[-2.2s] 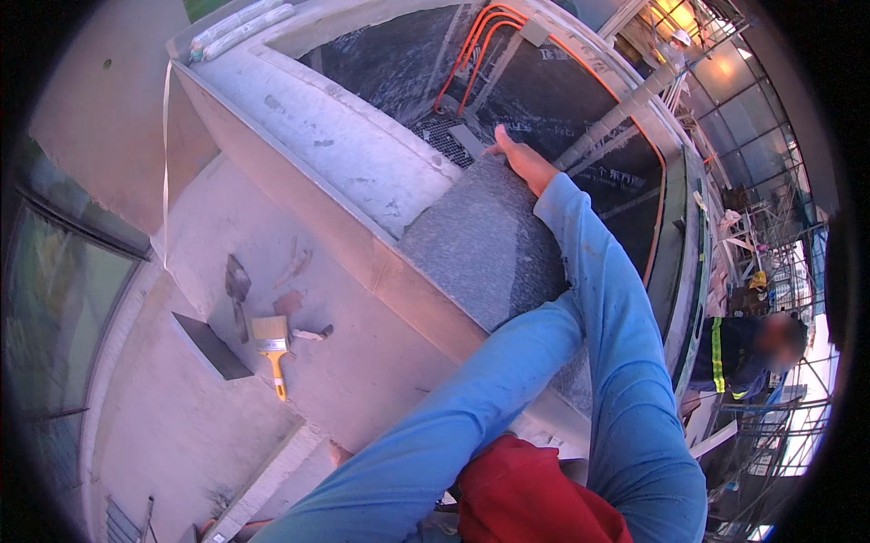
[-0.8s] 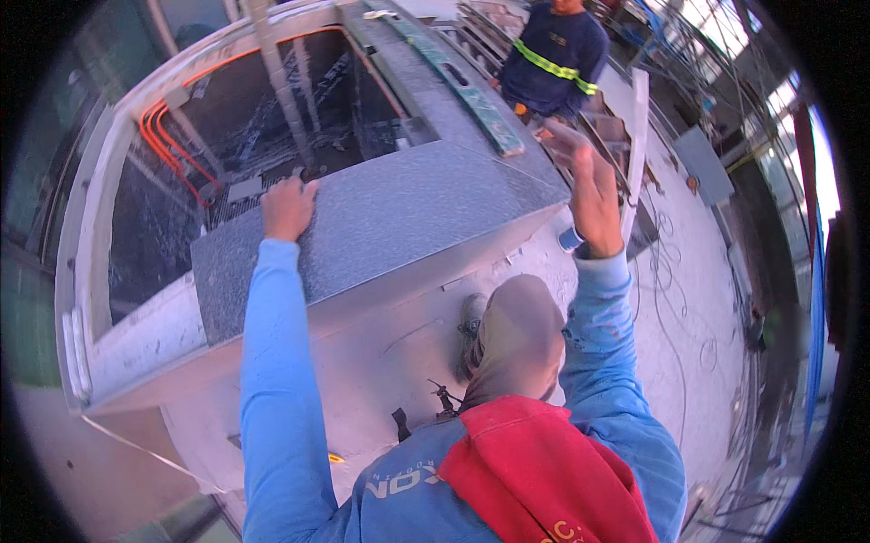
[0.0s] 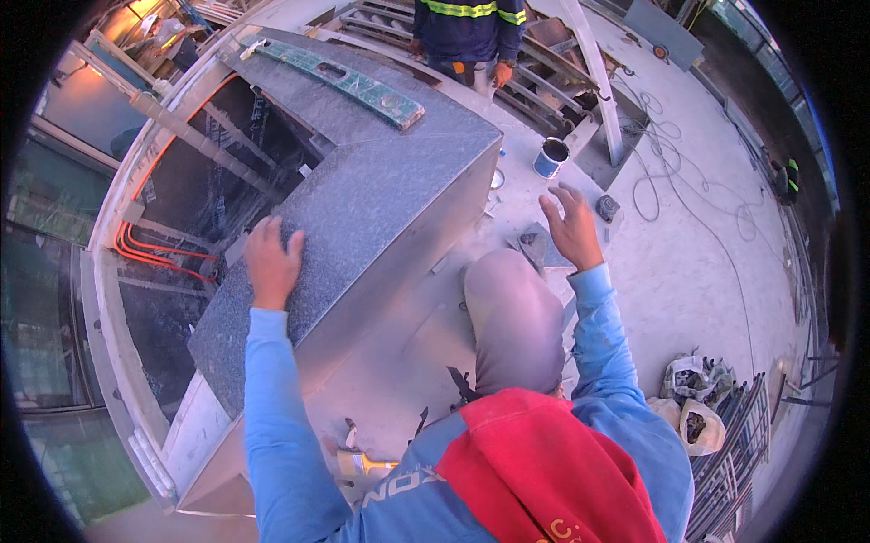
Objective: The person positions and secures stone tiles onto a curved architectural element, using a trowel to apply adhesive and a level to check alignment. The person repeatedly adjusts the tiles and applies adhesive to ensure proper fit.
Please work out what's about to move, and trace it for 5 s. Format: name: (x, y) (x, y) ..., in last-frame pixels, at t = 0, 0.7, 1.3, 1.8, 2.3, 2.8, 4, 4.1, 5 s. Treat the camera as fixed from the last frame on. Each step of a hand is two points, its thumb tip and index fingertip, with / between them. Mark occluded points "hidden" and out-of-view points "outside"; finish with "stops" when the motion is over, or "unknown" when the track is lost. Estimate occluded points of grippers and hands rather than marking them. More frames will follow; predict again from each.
wide putty knife with dark adhesive: (533, 244) (532, 250) (532, 252) (533, 236) (523, 237) (504, 262) (404, 361) (394, 385) (369, 395)
small white squeeze tube: hidden hidden (494, 142) (494, 142) (494, 142) (484, 137) (437, 388) (419, 414) (407, 430)
small blue tube cap: hidden hidden (506, 150) (506, 150) (506, 150) hidden (434, 378) (420, 401) (402, 422)
left hand: (299, 234)/(278, 217) (379, 258)/(367, 228) (439, 317)/(438, 299) (483, 274)/(481, 272) (530, 237)/(520, 235) (502, 268)/(496, 267) (443, 384)/(435, 368) (430, 406)/(421, 390) (406, 423)/(412, 415)
right hand: (544, 200)/(552, 188) (472, 200)/(453, 167) (538, 276)/(554, 278) (533, 266)/(546, 261) (535, 206)/(537, 201) (491, 151)/(488, 149) (476, 336)/(464, 340) (459, 355)/(447, 362) (443, 357)/(419, 347)

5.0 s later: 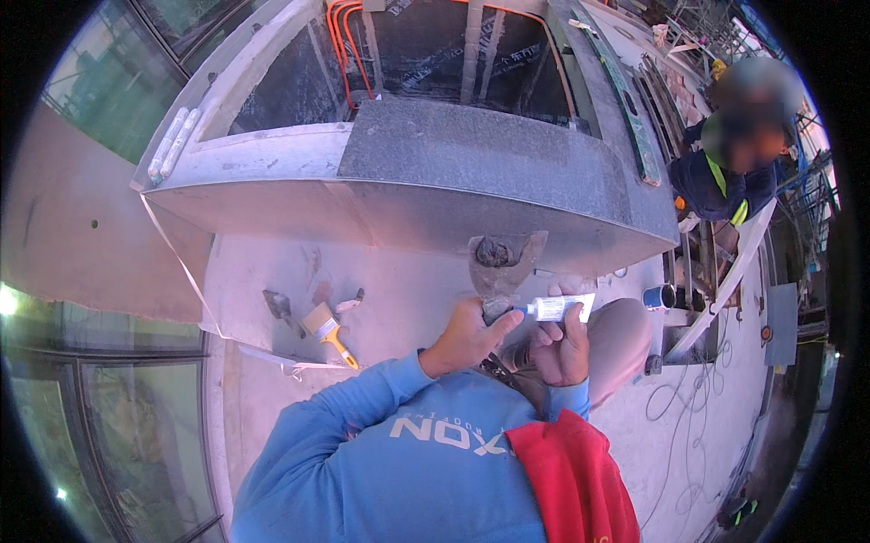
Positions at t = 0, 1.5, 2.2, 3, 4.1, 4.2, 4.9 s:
wide putty knife with dark adhesive: (500, 274) (521, 281) (519, 282) (523, 272) stops
small white squeeze tube: (563, 308) (579, 286) (578, 289) (581, 283) (577, 288) stops
small blue tube cap: (517, 312) (530, 330) (533, 334) hidden hidden hidden (532, 335)
left hand: (519, 315)/(513, 318) (534, 330)/(528, 341) (529, 334)/(525, 346) (532, 326)/(530, 334) (534, 318)/(524, 336) (535, 318)/(525, 337) (537, 327)/(528, 343)
right hand: (581, 302)/(560, 285) (587, 280)/(571, 277) (584, 285)/(571, 282) (584, 278)/(572, 276) (576, 285)/(576, 278) (574, 287)/(577, 278) (578, 292)/(578, 283)

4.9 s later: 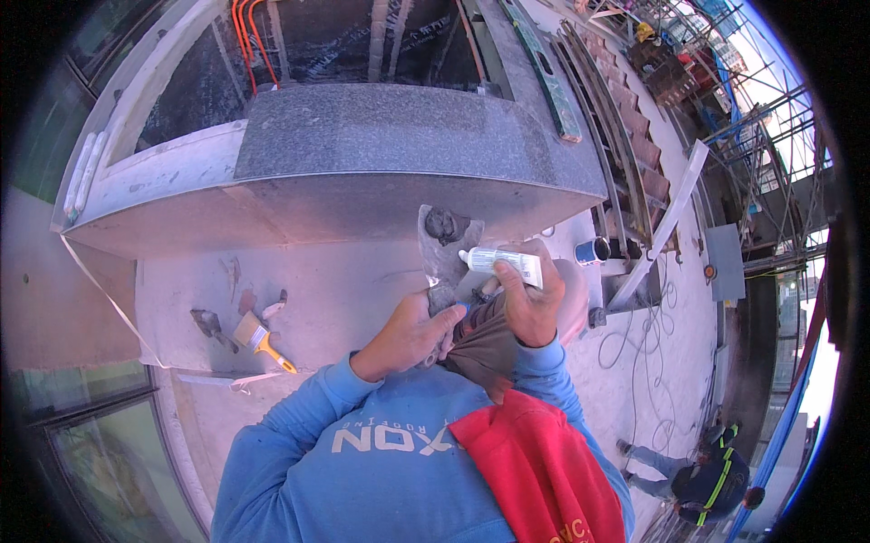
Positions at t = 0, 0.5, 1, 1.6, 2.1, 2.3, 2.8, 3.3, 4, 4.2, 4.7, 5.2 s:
wide putty knife with dark adhesive: (444, 251) (395, 242) (416, 283) (309, 299) (362, 265) (381, 246) (435, 244) (451, 224) (444, 254) (450, 254) (470, 260) (438, 220)
narrow putty knife: hidden hidden hidden hidden (538, 293) (538, 293) (533, 291) (534, 275) (523, 254) (517, 234) (533, 217) (572, 211)
small white squeeze tube: (504, 263) (511, 277) (476, 292) (411, 253) stops
small blue tube cap: (464, 310) (426, 276) (424, 291) (395, 252) stops
left hand: (461, 307)/(455, 324) (437, 292)/(436, 286) (436, 307)/(435, 287) (347, 329)/(344, 314) (383, 312)/(384, 303) (392, 295)/(391, 290) (442, 290)/(441, 289) (473, 271)/(474, 272) (450, 313)/(456, 307) (444, 301)/(445, 293) (425, 285)/(437, 278) (397, 259)/(397, 257)
right hand: (500, 263)/(499, 254) (531, 274)/(515, 265) (487, 290)/(472, 286) (426, 268)/(421, 275) (598, 319)/(594, 318) (526, 325)/(532, 327) (523, 301)/(532, 300) (531, 296)/(510, 284) (529, 280)/(512, 258) (532, 273)/(529, 232) (555, 250)/(543, 207) (566, 241)/(561, 204)

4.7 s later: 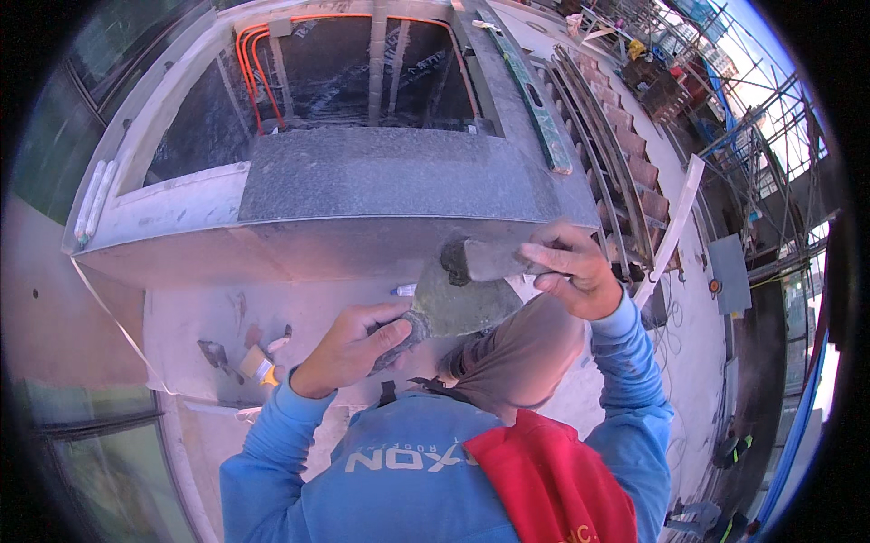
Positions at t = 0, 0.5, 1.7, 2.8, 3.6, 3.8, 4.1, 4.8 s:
wide putty knife with dark adhesive: (453, 301) (422, 265) (415, 274) (408, 279) (423, 283) (450, 290) (444, 291) (432, 271)
narrow putty knife: (508, 259) (551, 249) (464, 260) (445, 274) (480, 259) (505, 265) (509, 282) (478, 267)
left hand: (410, 326)/(423, 319) (384, 302)/(385, 300) (402, 313)/(393, 287) (393, 314)/(384, 291) (399, 316)/(394, 301) (408, 318)/(415, 315) (405, 317)/(411, 313) (415, 315)/(406, 288)
right hand: (534, 289)/(519, 249) (547, 278)/(542, 242) (487, 313)/(474, 283) (480, 300)/(464, 274) (516, 295)/(501, 267) (524, 288)/(512, 259) (527, 307)/(516, 282) (506, 294)/(484, 283)

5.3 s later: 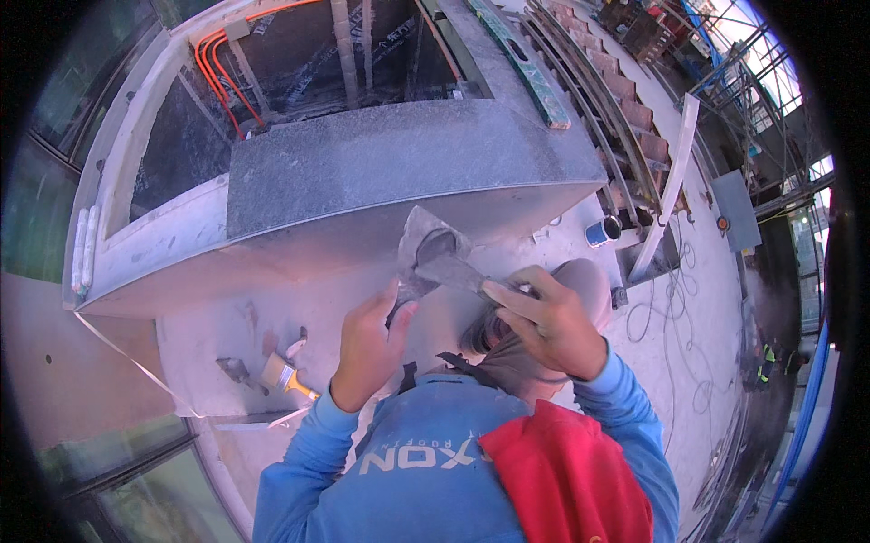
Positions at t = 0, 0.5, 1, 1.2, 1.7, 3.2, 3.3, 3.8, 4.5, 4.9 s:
wide putty knife with dark adhesive: (424, 258) (423, 259) (427, 259) (425, 256) (434, 265) (410, 219) (416, 225) (427, 249) (436, 254) (440, 248)
narrow putty knife: (465, 277) (455, 278) (464, 276) (466, 274) (471, 286) (472, 275) (471, 267) (466, 259) (472, 268) (480, 264)
left hand: (413, 310)/(398, 284) (410, 311)/(395, 285) (412, 309)/(399, 284) (407, 307)/(396, 286) (418, 312)/(403, 292) (409, 281)/(399, 261) (423, 294)/(406, 268) (417, 307)/(404, 282) (421, 305)/(412, 284) (424, 301)/(413, 278)
right hand: (511, 308)/(495, 277) (505, 308)/(485, 281) (507, 302)/(488, 273) (511, 305)/(492, 276) (518, 310)/(499, 282) (516, 305)/(478, 313) (510, 298)/(472, 311) (509, 303)/(498, 267) stops

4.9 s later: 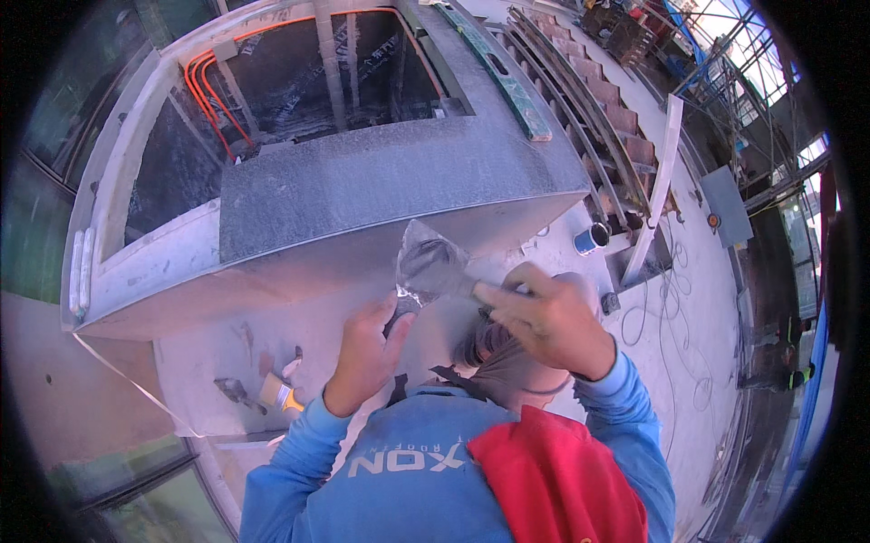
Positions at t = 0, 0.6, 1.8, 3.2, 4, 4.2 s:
wide putty knife with dark adhesive: (424, 267) (421, 265) (411, 232) (425, 273) (428, 276) (434, 274)
narrow putty knife: (462, 282) (455, 271) (565, 247) (458, 269) (466, 274) (467, 283)
left hand: (411, 319)/(399, 297) (408, 315)/(398, 299) (397, 290)/(395, 276) (410, 327)/(400, 299) (411, 323)/(405, 317) (415, 320)/(409, 315)
right hand: (497, 314)/(477, 286) (502, 308)/(480, 284) (579, 281)/(552, 268) (502, 319)/(479, 286) (505, 330)/(481, 295) (514, 320)/(494, 288)

